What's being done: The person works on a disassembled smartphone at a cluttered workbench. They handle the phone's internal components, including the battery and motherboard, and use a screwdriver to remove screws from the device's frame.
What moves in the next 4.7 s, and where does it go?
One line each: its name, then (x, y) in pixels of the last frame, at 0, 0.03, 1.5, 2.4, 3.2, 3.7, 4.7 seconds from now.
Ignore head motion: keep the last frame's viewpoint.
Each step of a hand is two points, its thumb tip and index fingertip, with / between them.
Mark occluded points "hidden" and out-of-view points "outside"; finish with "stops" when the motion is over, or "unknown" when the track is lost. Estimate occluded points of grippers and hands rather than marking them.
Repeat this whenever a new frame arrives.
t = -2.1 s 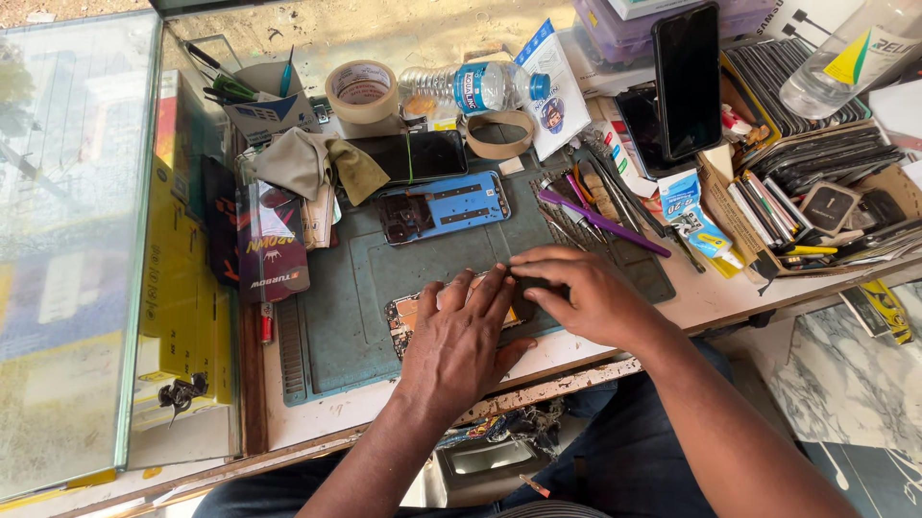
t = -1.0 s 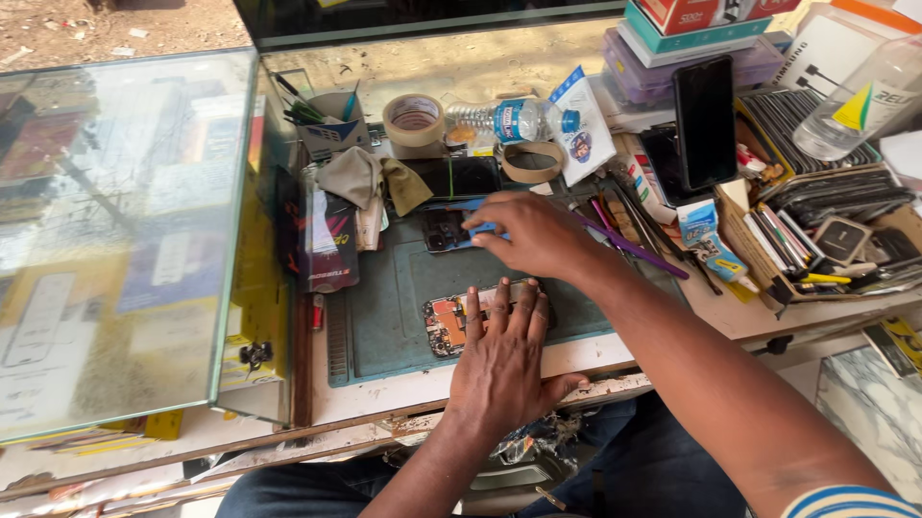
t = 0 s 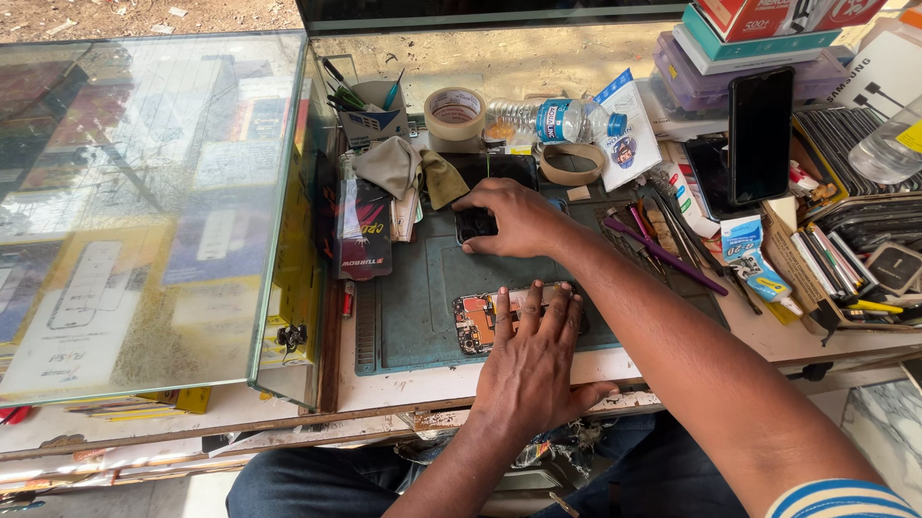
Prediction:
black motherboard cover plate: (477, 223) (478, 223) (530, 257) (477, 320) (478, 318) (478, 318) (471, 321)
left hand: (617, 390)/(568, 296) (617, 390)/(569, 296) (451, 320)/(453, 293) (453, 337)/(446, 290) (464, 337)/(452, 292) (469, 340)/(453, 294) (461, 341)/(433, 285)
right hand: (469, 251)/(458, 209) (468, 250)/(457, 209) (554, 257)/(552, 233) (501, 348)/(486, 300) (500, 338)/(483, 313) (500, 339)/(483, 308) (489, 344)/(463, 302)

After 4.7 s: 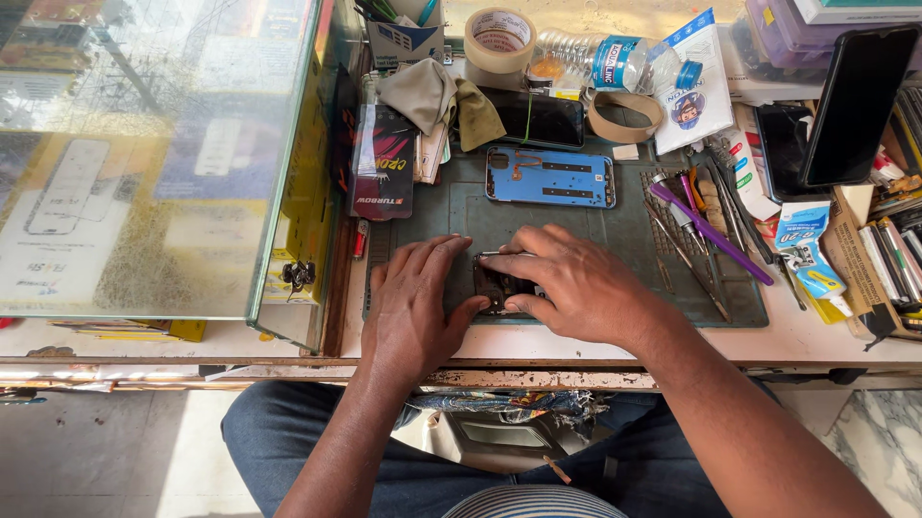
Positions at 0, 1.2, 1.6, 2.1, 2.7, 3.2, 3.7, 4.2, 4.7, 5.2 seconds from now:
disassembled smartphone with exposed battery: (536, 285) (536, 285) (536, 285) (553, 286) (560, 295) (554, 299) stops
black motherboard cover plate: (497, 283) (503, 276) (511, 281) (517, 287) (515, 296) stops
left hand: (482, 304)/(460, 238) (495, 301)/(469, 266) (496, 307)/(476, 251) (487, 299)/(479, 267) (497, 318)/(491, 268) (496, 323)/(505, 267) stops
right hand: (512, 310)/(489, 261) (506, 298)/(507, 253) (595, 255)/(582, 225) (615, 304)/(592, 247) (617, 317)/(625, 261) (622, 277)/(610, 262) (603, 271)/(596, 266) (561, 269)/(563, 268) (531, 275)/(536, 267) (532, 264)/(527, 264)

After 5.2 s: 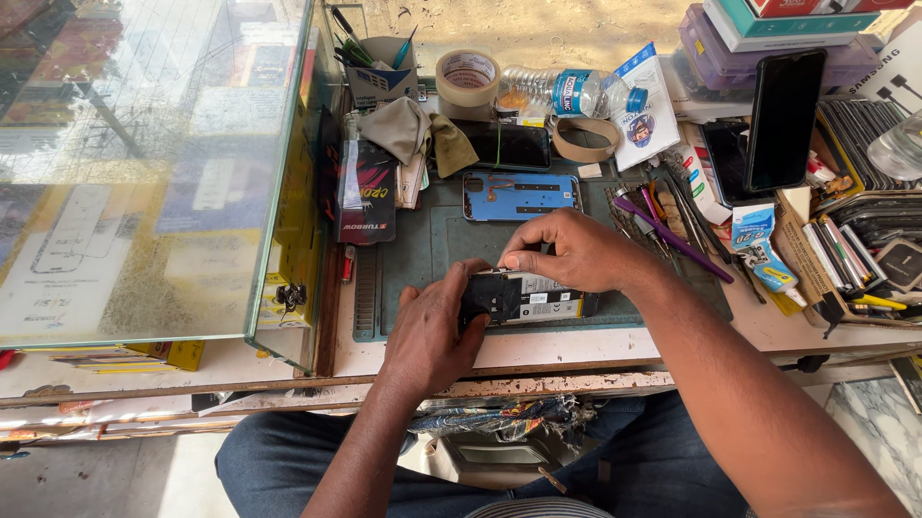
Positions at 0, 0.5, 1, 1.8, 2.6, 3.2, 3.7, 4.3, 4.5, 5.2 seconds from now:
left hand: (480, 323)/(482, 267) (480, 324)/(481, 268) (478, 326)/(482, 268) (477, 322)/(480, 268) (478, 323)/(480, 269) (495, 278)/(475, 283) (485, 268)/(469, 265) (484, 267)/(468, 270) (484, 266)/(466, 274) (469, 287)/(465, 256)
right hand: (508, 266)/(504, 268) (509, 272)/(508, 269) (573, 272)/(563, 264) (588, 266)/(569, 259) (588, 268)/(574, 264) (584, 284)/(576, 264) (573, 273)/(568, 251) (569, 279)/(572, 267) (572, 282)/(574, 273) (579, 287)/(573, 268)

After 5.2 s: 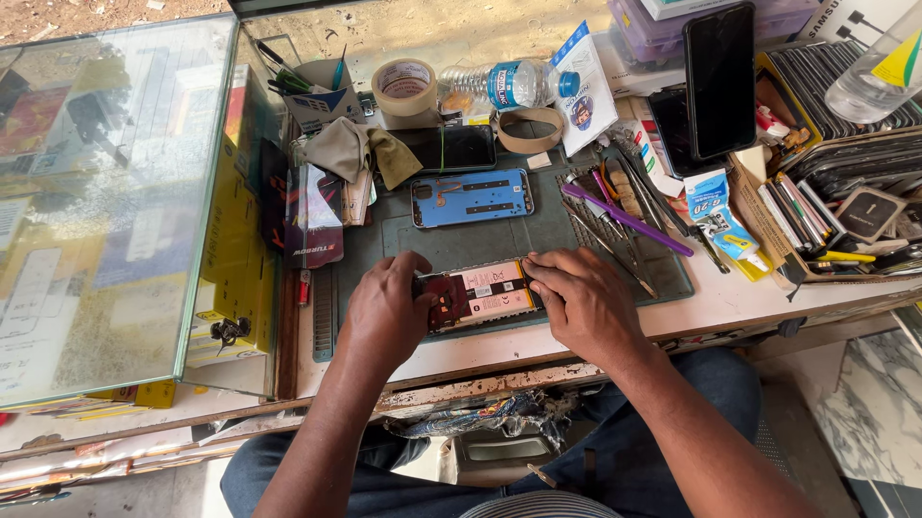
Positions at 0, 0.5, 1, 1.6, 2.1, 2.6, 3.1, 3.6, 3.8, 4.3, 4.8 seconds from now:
black motherboard cover plate: (444, 299) (449, 301) (449, 294) (448, 297) (450, 296) (443, 296) (453, 298) (443, 296) (439, 297) (433, 293) (428, 289)
left hand: (429, 299)/(421, 269) (435, 299)/(425, 281) (427, 284)/(429, 280) (411, 286)/(428, 289) (415, 284)/(427, 295) (418, 296)/(399, 305) (435, 284)/(448, 285) (405, 306)/(407, 318) (394, 292)/(417, 291) (481, 289)/(528, 253) (461, 322)/(525, 259)
right hand: (537, 285)/(529, 266) (538, 288)/(531, 266) (538, 285)/(531, 264) (538, 290)/(529, 266) (538, 291)/(531, 268) (538, 289)/(531, 267) (537, 287)/(532, 268) (537, 290)/(530, 266) (538, 289)/(531, 266) (540, 286)/(534, 264) (545, 288)/(550, 251)

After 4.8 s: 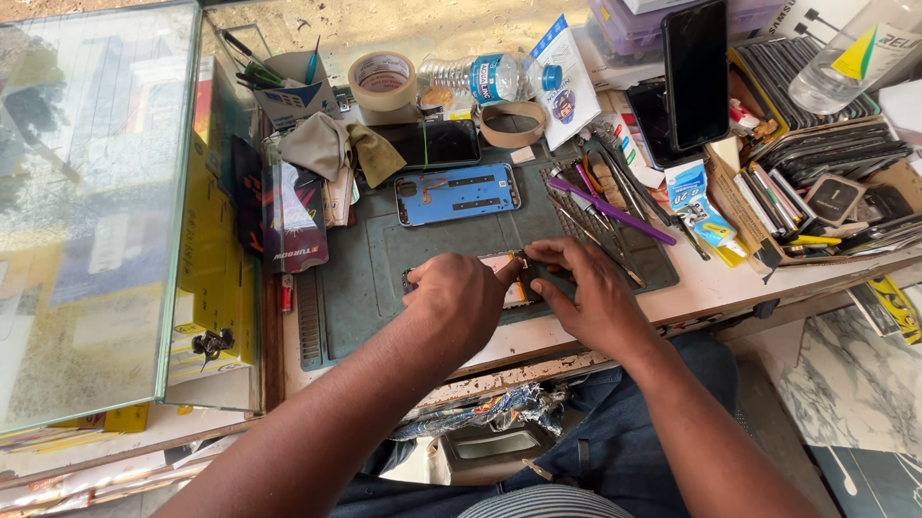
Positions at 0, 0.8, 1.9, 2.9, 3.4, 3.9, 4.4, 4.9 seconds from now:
silver precision screwdriver: hidden (565, 185) (567, 113) (498, 160) (493, 161) (581, 183) (575, 238) (574, 239)
left hand: (453, 321)/(514, 254) (451, 321)/(513, 251) (457, 333)/(510, 252) (464, 338)/(513, 253) (461, 339)/(512, 254) (457, 331)/(517, 251) (468, 338)/(511, 247) (470, 342)/(510, 248)
right hand: (536, 283)/(541, 245) (568, 207)/(574, 185) (558, 143)/(566, 123) (487, 177)/(495, 122) (483, 181)/(488, 126) (572, 186)/(605, 131) (567, 241)/(589, 191) (566, 241)/(588, 191)

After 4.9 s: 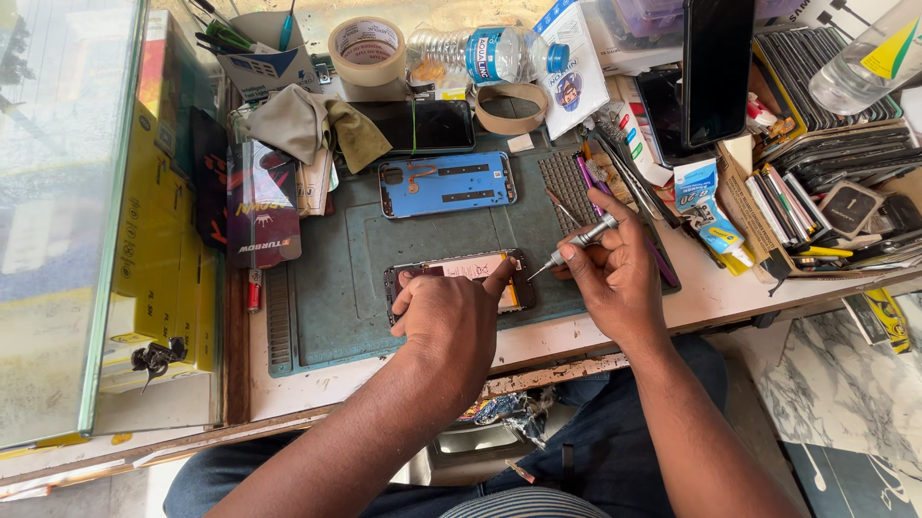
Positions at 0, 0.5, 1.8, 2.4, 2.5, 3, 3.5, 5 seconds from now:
silver precision screwdriver: (575, 245) (578, 246) (536, 264) (559, 257) (551, 257) (543, 261) (537, 261) (500, 149)
right hand: (566, 247)/(594, 192) (568, 248)/(597, 193) (538, 281)/(515, 232) (531, 274)/(537, 213) (539, 278)/(546, 216) (523, 276)/(528, 214) (523, 276)/(517, 220) (488, 166)/(496, 111)

